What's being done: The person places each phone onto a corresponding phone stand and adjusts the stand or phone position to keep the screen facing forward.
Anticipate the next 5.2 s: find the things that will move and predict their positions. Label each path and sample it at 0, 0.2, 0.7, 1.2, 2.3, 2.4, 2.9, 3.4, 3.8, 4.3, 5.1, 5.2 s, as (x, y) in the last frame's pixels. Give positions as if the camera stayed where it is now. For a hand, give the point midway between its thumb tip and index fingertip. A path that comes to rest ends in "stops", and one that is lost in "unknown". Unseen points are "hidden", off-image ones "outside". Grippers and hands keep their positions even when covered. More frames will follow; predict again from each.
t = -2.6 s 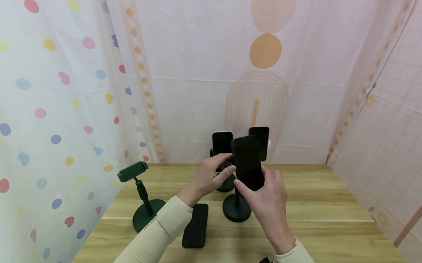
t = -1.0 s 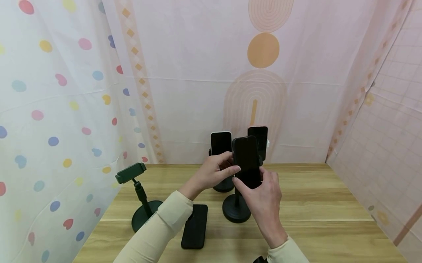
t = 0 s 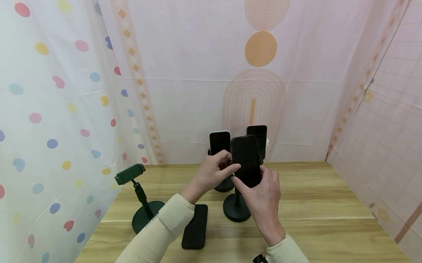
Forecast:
black smartphone: (247, 163) (246, 163) (245, 164) (244, 164) (239, 165) stops
left hand: (226, 165) (226, 159) (225, 157) (227, 167) (222, 168) (223, 169) (221, 169) (221, 170) (221, 173) (221, 180) (216, 193) (213, 196)
right hand: (235, 172) (235, 172) (240, 171) (244, 158) (238, 160) (238, 160) (237, 161) (238, 161) (239, 163) (241, 172) (250, 183) (250, 187)

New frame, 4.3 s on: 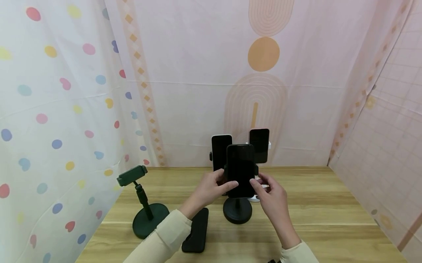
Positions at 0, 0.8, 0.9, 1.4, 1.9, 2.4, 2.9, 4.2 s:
dark green phone stand: (143, 199) (143, 199) (143, 199) (143, 199) (143, 199) (143, 199) (143, 199) (160, 186)
left hand: (223, 183) (218, 196) (214, 199) (197, 209) (176, 213) (159, 216) (145, 215) (156, 196)
right hand: (243, 175) (251, 187) (252, 191) (253, 207) (253, 219) (251, 216) (249, 216) (248, 219)

